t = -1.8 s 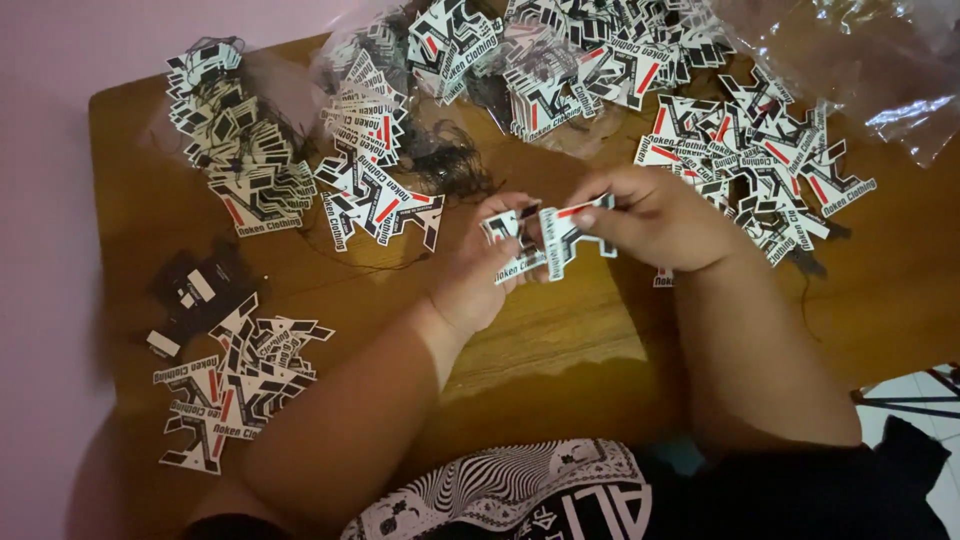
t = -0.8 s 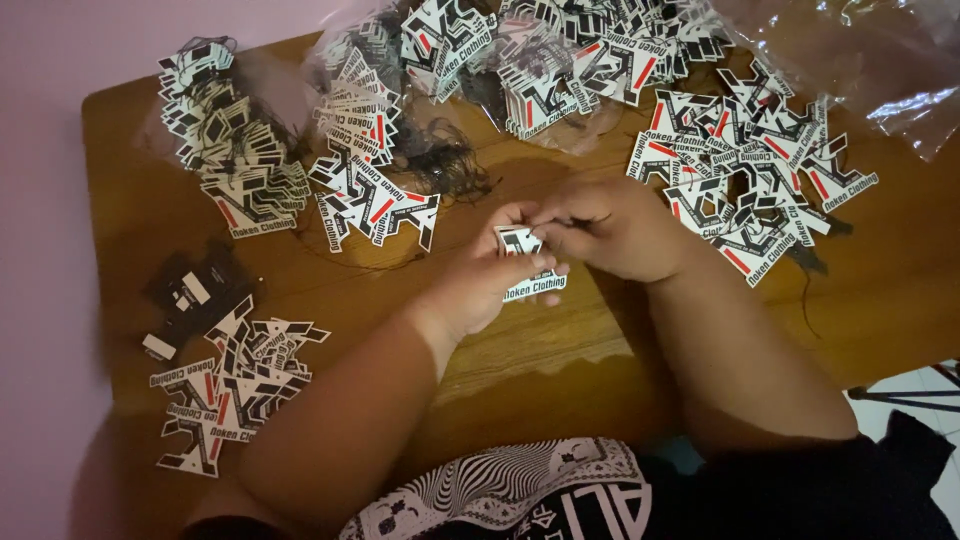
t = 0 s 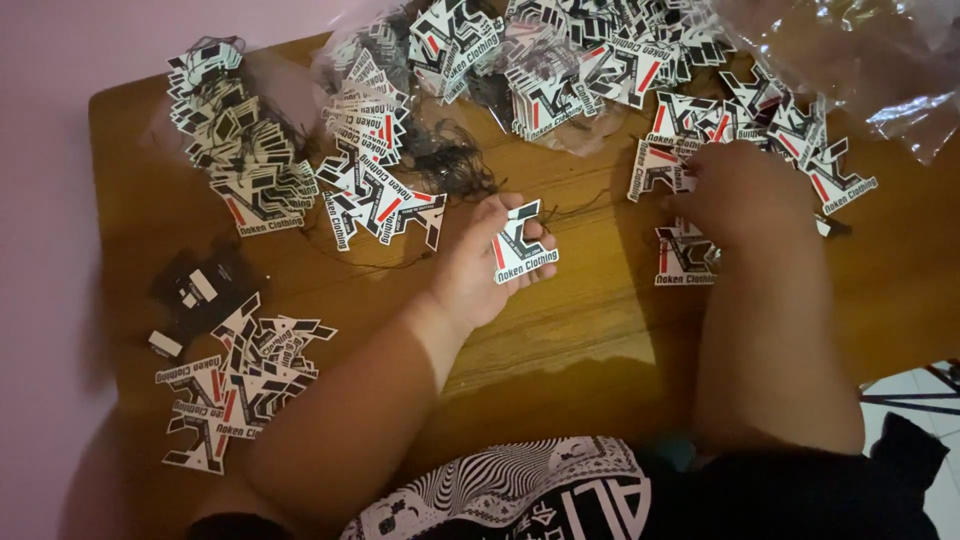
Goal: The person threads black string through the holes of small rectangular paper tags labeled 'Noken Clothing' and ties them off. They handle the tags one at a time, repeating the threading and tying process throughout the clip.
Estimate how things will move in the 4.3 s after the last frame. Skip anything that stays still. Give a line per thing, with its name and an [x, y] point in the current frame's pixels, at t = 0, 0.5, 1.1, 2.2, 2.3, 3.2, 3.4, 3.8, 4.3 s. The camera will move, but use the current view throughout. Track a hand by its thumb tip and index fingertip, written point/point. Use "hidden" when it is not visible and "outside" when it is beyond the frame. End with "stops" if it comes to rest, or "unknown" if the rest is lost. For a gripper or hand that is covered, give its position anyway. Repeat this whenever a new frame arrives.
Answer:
stack of Noken Clothing tags: [521, 245] [522, 242] [517, 233] [529, 260] [521, 246] [533, 265] [530, 276] [523, 296] [512, 283]
Noken Clothing paper tag: [660, 168] [650, 184] [580, 249] [529, 254] [521, 243] [533, 262] [530, 276] [521, 296] [509, 282]
left hand: [503, 208]/[516, 207] [492, 203]/[522, 202] [538, 264]/[524, 212] [527, 245]/[537, 205] [498, 233]/[517, 192] [543, 251]/[526, 185] [522, 271]/[552, 197] [502, 267]/[557, 221] [496, 258]/[548, 208]
right hand: [668, 208]/[692, 189] [657, 182]/[667, 193] [590, 209]/[594, 210] [591, 154]/[600, 153] [550, 200]/[591, 109] [538, 321]/[510, 224] [568, 299]/[538, 254] [554, 273]/[547, 275] [564, 204]/[563, 218]

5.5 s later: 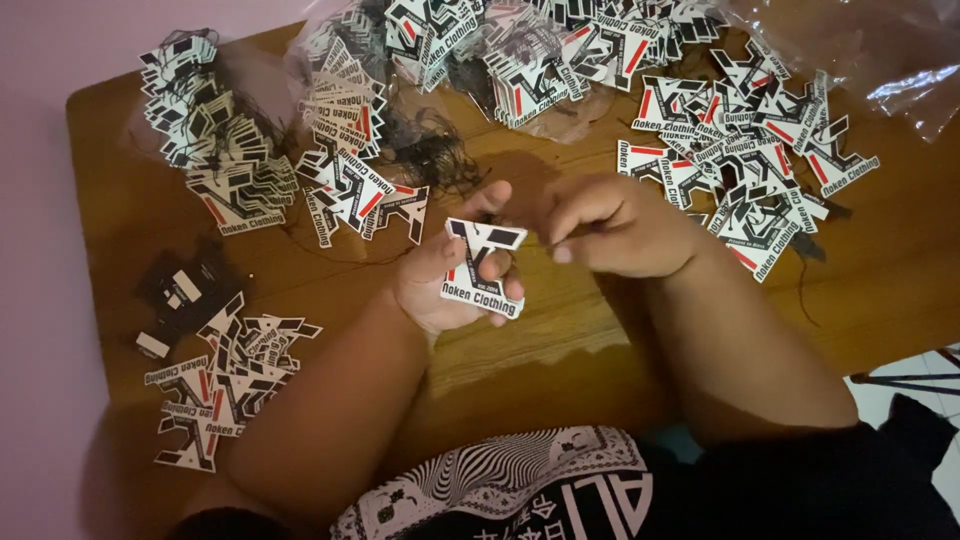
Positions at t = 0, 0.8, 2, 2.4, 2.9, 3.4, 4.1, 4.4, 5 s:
stack of Noken Clothing tags: [483, 270] [493, 254] [506, 238] [511, 244] [513, 248] [512, 248] [512, 248] [512, 248] [503, 238]
Noken Clothing paper tag: [483, 268] [493, 253] [506, 236] [511, 243] [513, 247] [512, 247] [512, 246] [512, 247] hidden
Noken Clothing paper tag: [648, 165] [648, 165] [648, 165] [631, 172] [620, 157] [615, 164] [589, 150] [637, 87] [491, 238]
left hand: [456, 245]/[506, 188] [472, 235]/[504, 188] [504, 207]/[498, 189] [510, 217]/[512, 204] [516, 222]/[518, 207] [517, 223]/[517, 206] [515, 223]/[517, 206] [516, 223]/[516, 208] [469, 198]/[507, 192]
right hand: [548, 265]/[550, 256] [538, 207]/[537, 211] [635, 206]/[680, 178] [632, 206]/[682, 171] [623, 181]/[652, 156] [616, 191]/[636, 136] [614, 164]/[605, 146] [642, 92]/[632, 85] [528, 225]/[527, 221]

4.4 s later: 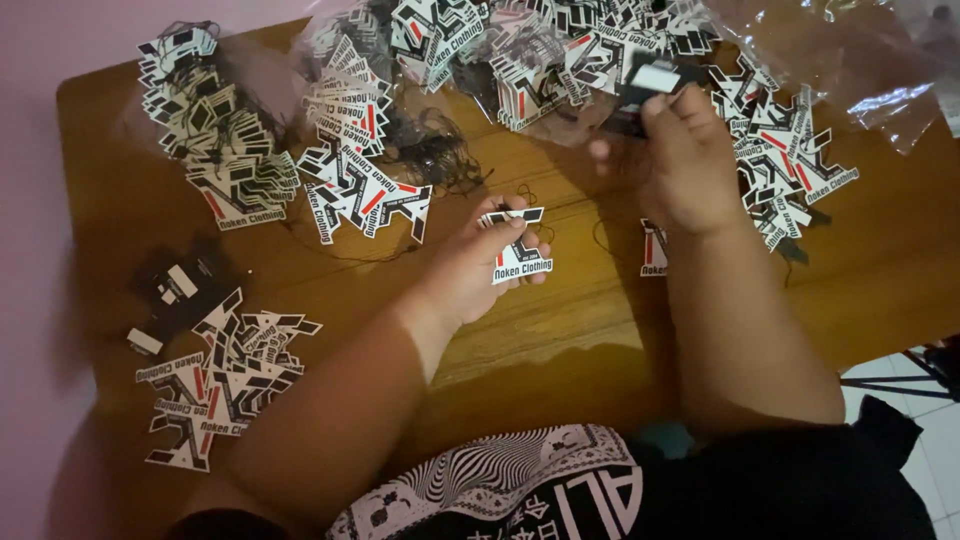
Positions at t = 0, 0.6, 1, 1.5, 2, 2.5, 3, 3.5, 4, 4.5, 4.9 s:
stack of Noken Clothing tags: [516, 247] [508, 237] [507, 227] [491, 232] [520, 244] [517, 259] [504, 241] [495, 233] [501, 237] stops
Noken Clothing paper tag: [651, 93] [508, 234] [521, 227] [531, 235] [533, 239] [525, 254] [509, 237] [501, 229] [505, 233] stops
Noken Clothing paper tag: hidden [671, 107] [671, 107] [671, 107] [671, 107] [671, 107] [671, 107] [666, 102] [651, 107] [645, 114] [638, 117]
left hand: [521, 222]/[520, 208] [476, 197]/[513, 192] [516, 233]/[501, 187] [491, 209]/[494, 190] [526, 239]/[524, 201] [524, 254]/[527, 210] [488, 218]/[503, 193] [469, 197]/[494, 193] [482, 203]/[504, 196] stops
right hand: [647, 99]/[636, 92] [537, 224]/[536, 220] [547, 254]/[526, 198] [549, 222]/[538, 215] [545, 223]/[528, 201] [557, 191]/[545, 190] [559, 186]/[551, 177] [666, 130]/[693, 75] [644, 131]/[682, 98] [623, 140]/[669, 94] [665, 97]/[663, 109]

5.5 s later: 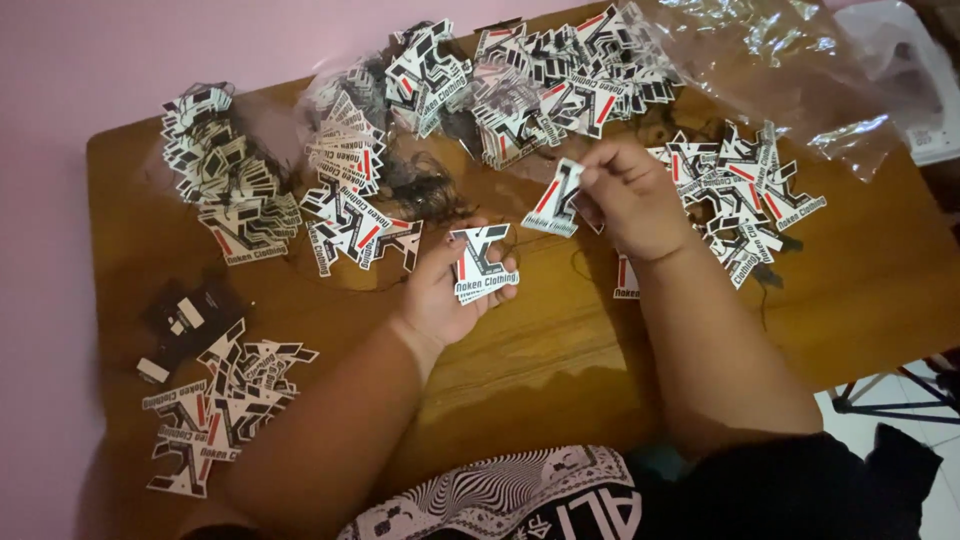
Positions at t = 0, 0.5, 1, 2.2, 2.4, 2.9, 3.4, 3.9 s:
stack of Noken Clothing tags: [483, 266] [502, 278] [506, 286] [467, 255] [472, 255] [476, 262] [485, 260] [488, 263]
Noken Clothing paper tag: [557, 199] [503, 274] [504, 280] [466, 253] [470, 254] [473, 261] [481, 259] [487, 261]
Noken Clothing paper tag: hidden [612, 200] [612, 200] [612, 200] [619, 194] [622, 203] [611, 205] [619, 219]
left hand: [464, 241]/[482, 223] [518, 274]/[507, 235] [510, 298]/[514, 247] [439, 235]/[450, 216] [455, 237]/[457, 217] [460, 236]/[468, 223] [472, 230]/[475, 225] [479, 236]/[481, 226]
right hand: [586, 174]/[587, 172] [516, 246]/[508, 242] [527, 219]/[528, 214] [585, 229]/[585, 175] [598, 219]/[647, 197] [604, 232]/[662, 206] [623, 227]/[643, 218] [788, 130]/[784, 96]

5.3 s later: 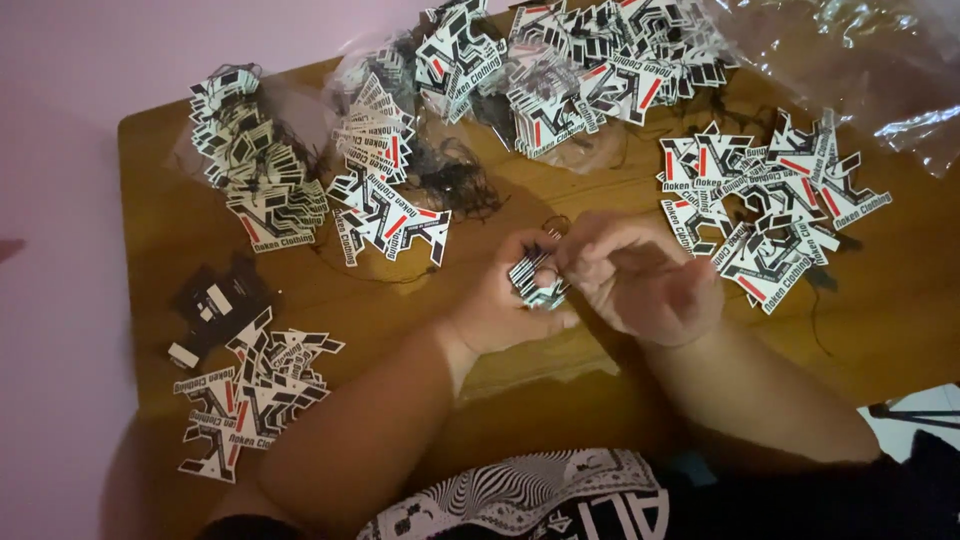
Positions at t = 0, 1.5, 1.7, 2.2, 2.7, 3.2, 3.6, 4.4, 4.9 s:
stack of Noken Clothing tags: [537, 279] [511, 310] [500, 309] [489, 254] [493, 259] [469, 265] [449, 293] [469, 314] [478, 321]
Noken Clothing paper tag: [537, 276] [512, 309] [501, 308] [490, 254] [494, 259] [469, 266] [449, 293] hidden hidden
Noken Clothing paper tag: [679, 272] [679, 272] [679, 272] [679, 272] [596, 306] [577, 305] [501, 343] [503, 306] [478, 309]
left hand: [573, 337]/[553, 251] [499, 297]/[535, 237] [486, 311]/[533, 224] [475, 237]/[479, 213] [484, 232]/[501, 212] [453, 236]/[465, 222] [425, 257]/[456, 248] [488, 313]/[489, 271] [483, 331]/[499, 255]
right hand: [729, 262]/[587, 252] [541, 309]/[494, 239] [526, 313]/[491, 270] [742, 249]/[759, 231] [593, 339]/[597, 312] [581, 343]/[583, 277] [502, 346]/[517, 357] [489, 272]/[479, 273] [541, 205]/[532, 215]

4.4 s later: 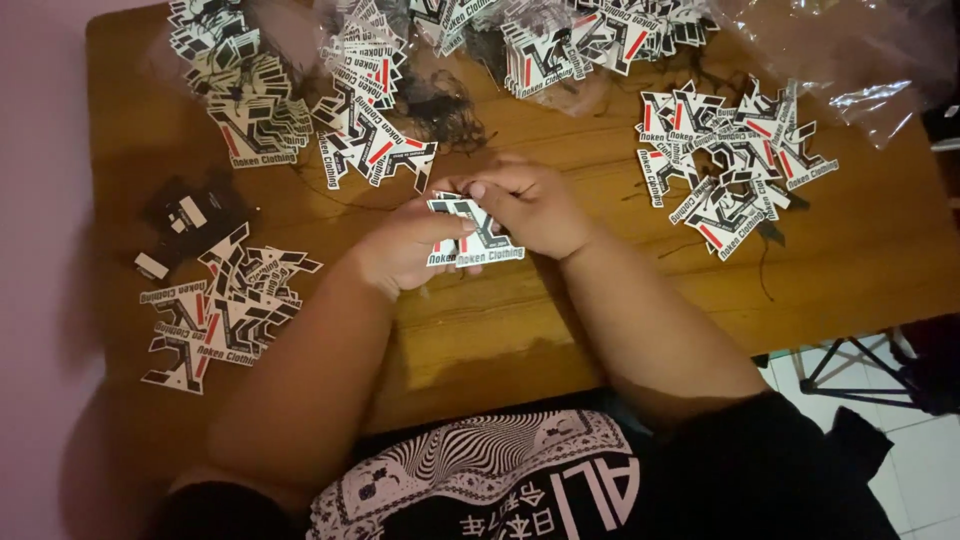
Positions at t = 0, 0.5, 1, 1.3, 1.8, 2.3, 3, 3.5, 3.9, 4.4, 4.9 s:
stack of Noken Clothing tags: [454, 233] [463, 238] [453, 212] [459, 219] [468, 207] [469, 221] [472, 230] [474, 215] [477, 218] [473, 208] [471, 208]
Noken Clothing paper tag: [486, 231] [463, 234] [453, 208] [462, 219] [473, 206] [472, 222] [475, 231] [478, 217] [479, 218] [475, 208] [472, 207]
left hand: [473, 231]/[476, 194] [467, 246]/[487, 177] [455, 193]/[464, 155] [474, 194]/[470, 152] [467, 187]/[459, 140] [473, 213]/[457, 153] [482, 216]/[472, 161] [474, 209]/[462, 161] [475, 193]/[470, 167] [466, 178]/[480, 165] [464, 177]/[480, 172]
right hand: [477, 188]/[468, 189] [531, 129]/[522, 139] [527, 119]/[549, 73] [458, 263]/[444, 154] [457, 240]/[459, 157] [456, 249]/[449, 176] [465, 253]/[453, 191] [452, 277]/[449, 159] [619, 115]/[654, 79] [666, 104]/[708, 88] [652, 111]/[682, 90]

